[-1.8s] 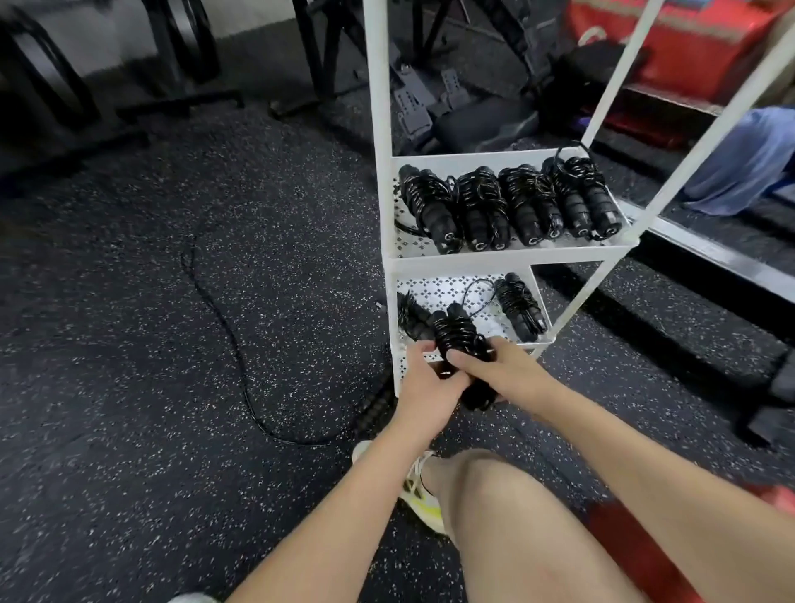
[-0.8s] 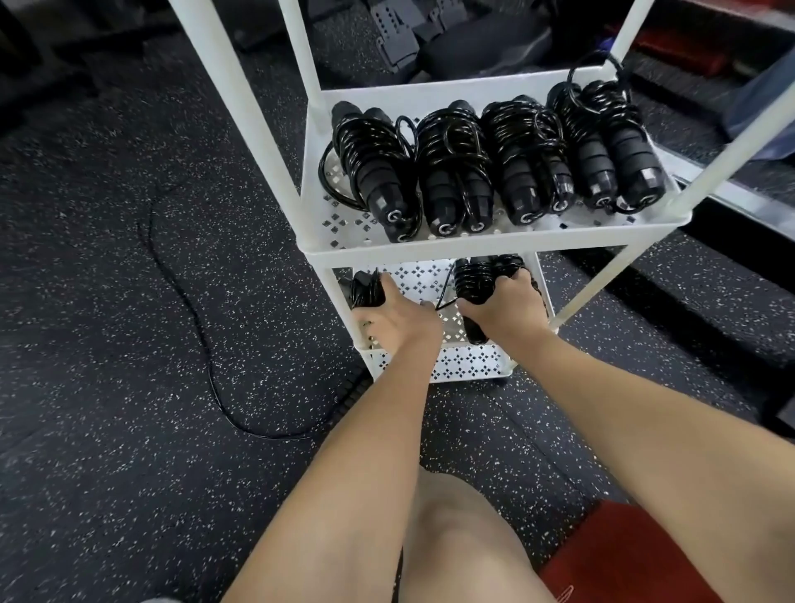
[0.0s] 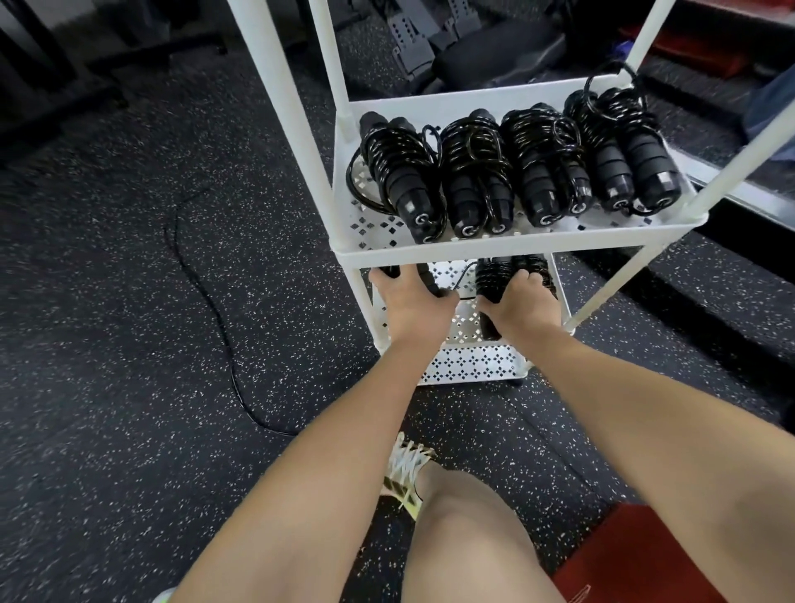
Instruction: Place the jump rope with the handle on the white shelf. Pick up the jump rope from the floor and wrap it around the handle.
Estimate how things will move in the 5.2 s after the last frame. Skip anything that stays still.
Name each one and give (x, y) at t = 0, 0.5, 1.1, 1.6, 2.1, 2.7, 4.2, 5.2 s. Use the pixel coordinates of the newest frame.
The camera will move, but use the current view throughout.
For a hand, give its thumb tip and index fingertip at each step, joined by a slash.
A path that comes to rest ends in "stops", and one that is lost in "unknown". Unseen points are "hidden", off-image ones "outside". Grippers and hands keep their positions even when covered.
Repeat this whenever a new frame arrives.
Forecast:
black jump rope with foam handles: (416, 276) (416, 288) (442, 315) (212, 439) outside outside (52, 490) (64, 497)
left hand: (446, 297)/(425, 268) (450, 316)/(418, 262) (479, 381)/(460, 294) (284, 510)/(148, 426) (60, 525)/outside outside (37, 547)/(5, 442) (31, 523)/(39, 450)
right hand: (480, 296)/(519, 286) (476, 292)/(515, 274) (467, 294)/(449, 309) (245, 383)/(207, 486) outside/(19, 499) outside/(18, 485) (153, 343)/(167, 345) (128, 485)/(38, 452)

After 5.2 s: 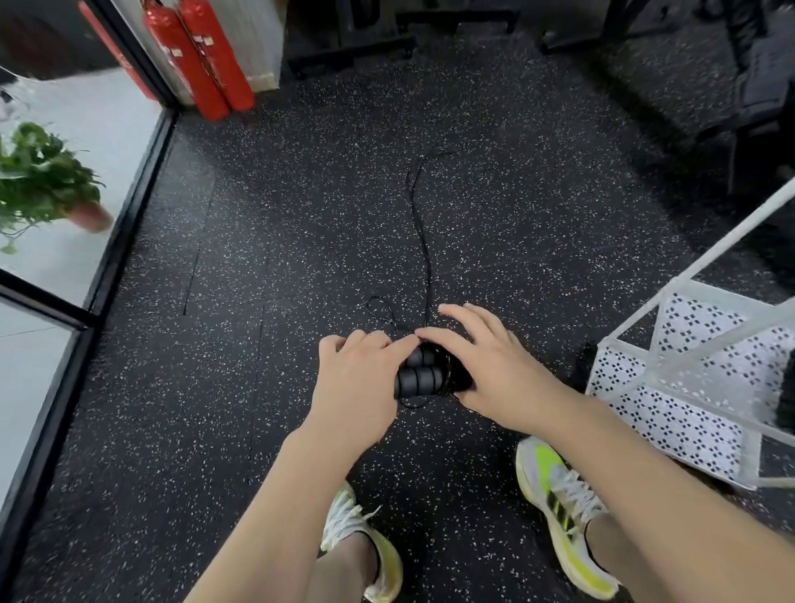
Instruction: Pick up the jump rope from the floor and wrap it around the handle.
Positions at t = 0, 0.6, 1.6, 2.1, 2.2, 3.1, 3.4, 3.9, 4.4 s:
black jump rope with foam handles: (420, 370) (399, 355) (422, 391) (414, 395) (404, 380) (406, 326) (419, 351) (405, 358) (362, 298)
left hand: (387, 375)/(414, 325) (371, 376)/(377, 328) (384, 409)/(416, 377) (377, 408)/(395, 382) (368, 402)/(383, 372) (433, 358)/(440, 348) (425, 407)/(429, 395) (414, 401)/(408, 395) (403, 333)/(416, 308)
right hand: (458, 387)/(420, 327) (441, 367)/(478, 360) (453, 395)/(436, 361) (448, 393)/(442, 370) (451, 371)/(461, 361) (434, 332)/(414, 372) (431, 360)/(426, 356) (465, 337)/(480, 296) (461, 337)/(458, 321)

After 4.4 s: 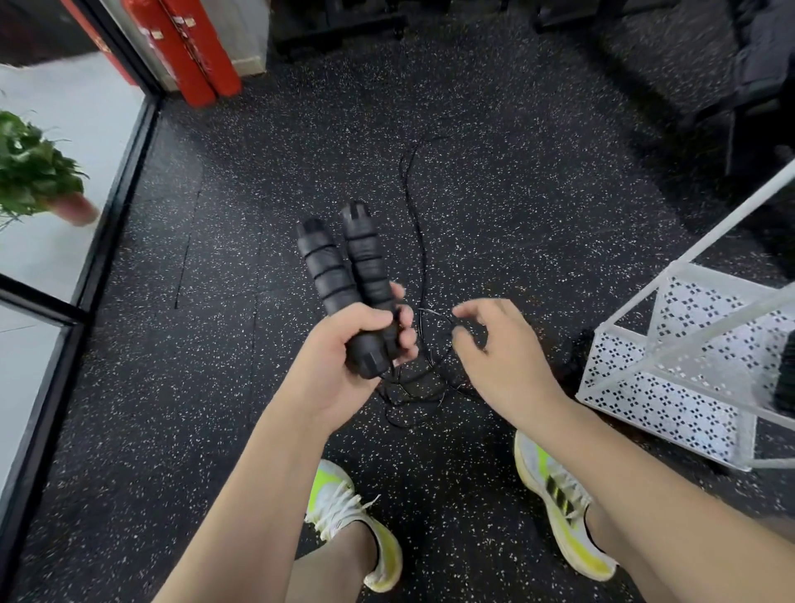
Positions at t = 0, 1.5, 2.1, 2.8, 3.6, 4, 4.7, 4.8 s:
black jump rope with foam handles: (353, 288) (381, 305) (416, 317) (434, 329) (421, 336) (350, 305) (398, 322) (400, 321)
left hand: (397, 324)/(410, 297) (445, 289)/(443, 289) (484, 334)/(457, 291) (458, 355)/(438, 339) (457, 332)/(446, 314) (378, 270)/(364, 259) (440, 305)/(429, 296) (452, 302)/(440, 296)
right hand: (457, 327)/(453, 310) (437, 313)/(464, 353) (473, 274)/(464, 332) (482, 267)/(478, 330) (475, 280)/(468, 329) (415, 358)/(425, 402) (456, 299)/(431, 363) (468, 299)/(444, 362)

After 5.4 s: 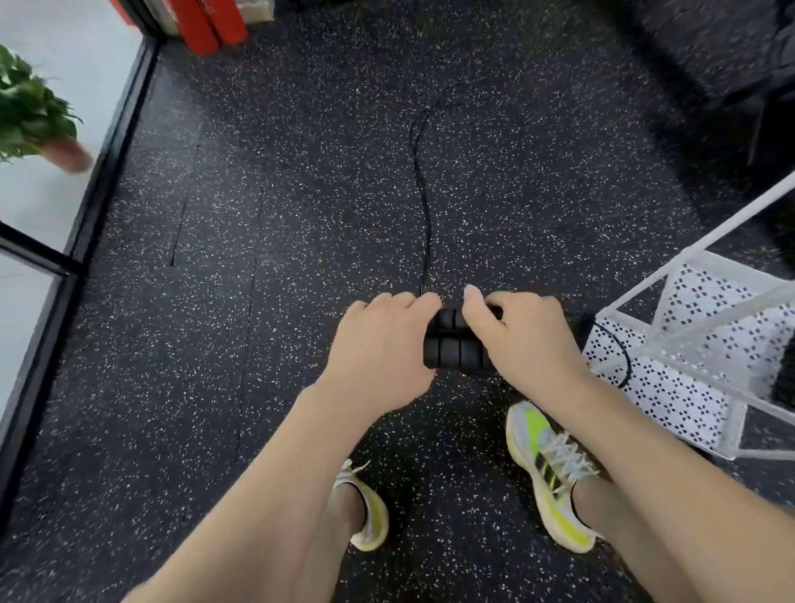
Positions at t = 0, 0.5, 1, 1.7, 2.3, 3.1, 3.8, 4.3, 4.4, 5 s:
black jump rope with foam handles: (450, 339) (445, 322) (442, 296) (428, 315) (464, 367) (458, 309) (419, 302) (457, 366) (458, 373) (480, 349)
left hand: (431, 346)/(432, 311) (433, 341)/(430, 312) (422, 323)/(419, 305) (397, 331)/(404, 279) (437, 359)/(469, 320) (436, 336)/(464, 284) (389, 323)/(394, 276) (425, 350)/(459, 317) (429, 356)/(464, 324) (447, 355)/(481, 297)
right hand: (467, 284)/(489, 337) (495, 305)/(527, 332) (482, 283)/(471, 316) (452, 337)/(485, 354) (484, 349)/(488, 338) (489, 272)/(482, 293) (437, 340)/(454, 365) (465, 368)/(507, 339) (476, 376)/(531, 343) (487, 320)/(488, 329)

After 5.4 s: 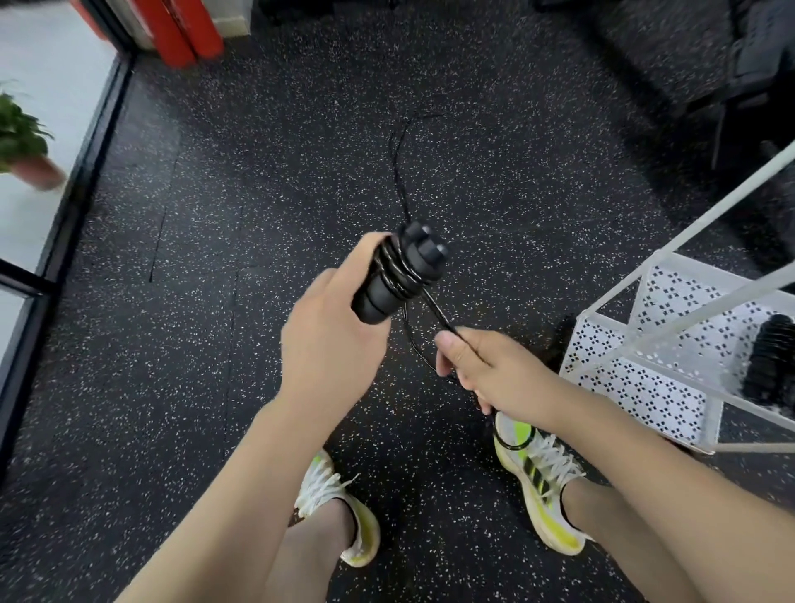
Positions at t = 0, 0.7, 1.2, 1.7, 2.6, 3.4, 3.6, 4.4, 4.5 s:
black jump rope with foam handles: (397, 276) (398, 316) (456, 389) (476, 389) (388, 290) (373, 281) (366, 272) (332, 262) (339, 265)
left hand: (383, 305)/(396, 237) (369, 336)/(378, 287) (436, 395)/(462, 344) (452, 396)/(477, 321) (380, 319)/(388, 285) (382, 312)/(375, 267) (375, 305)/(368, 266) (344, 295)/(332, 254) (347, 297)/(336, 255)
right hand: (436, 331)/(440, 373) (403, 348)/(418, 359) (456, 396)/(483, 363) (463, 349)/(465, 356) (420, 364)/(403, 367) (446, 337)/(422, 352) (449, 347)/(419, 326) (491, 357)/(464, 326) (502, 359)/(474, 323)

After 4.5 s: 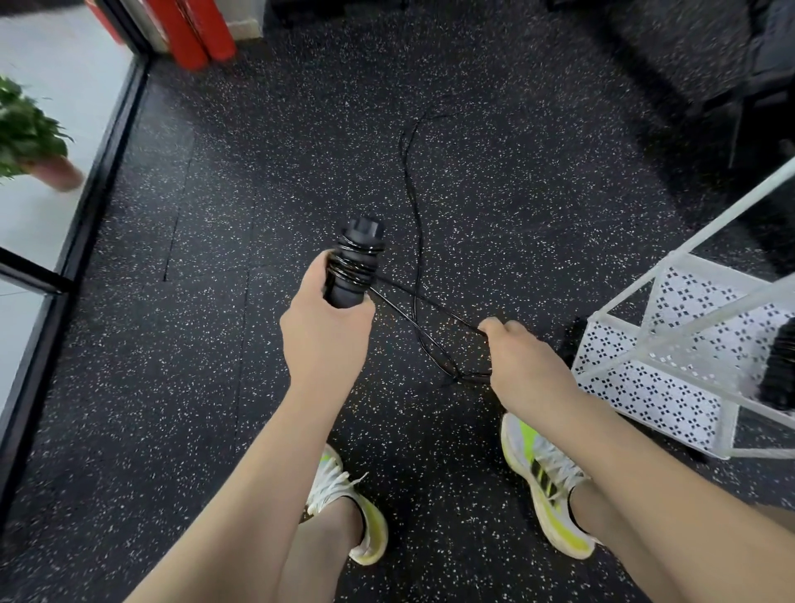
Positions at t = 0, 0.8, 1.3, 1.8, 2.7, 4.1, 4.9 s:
black jump rope with foam handles: (353, 265) (319, 257) (305, 255) (325, 260) (427, 292) (428, 310) (462, 381)
left hand: (360, 296)/(349, 255) (330, 283)/(305, 247) (316, 282)/(287, 243) (332, 284)/(305, 238) (435, 341)/(437, 314) (407, 348)/(400, 297) (419, 403)/(451, 355)
right hand: (514, 359)/(485, 324) (494, 292)/(489, 302) (491, 287)/(509, 313) (505, 337)/(537, 280) (470, 323)/(448, 274) (452, 362)/(448, 346) (465, 326)/(461, 332)

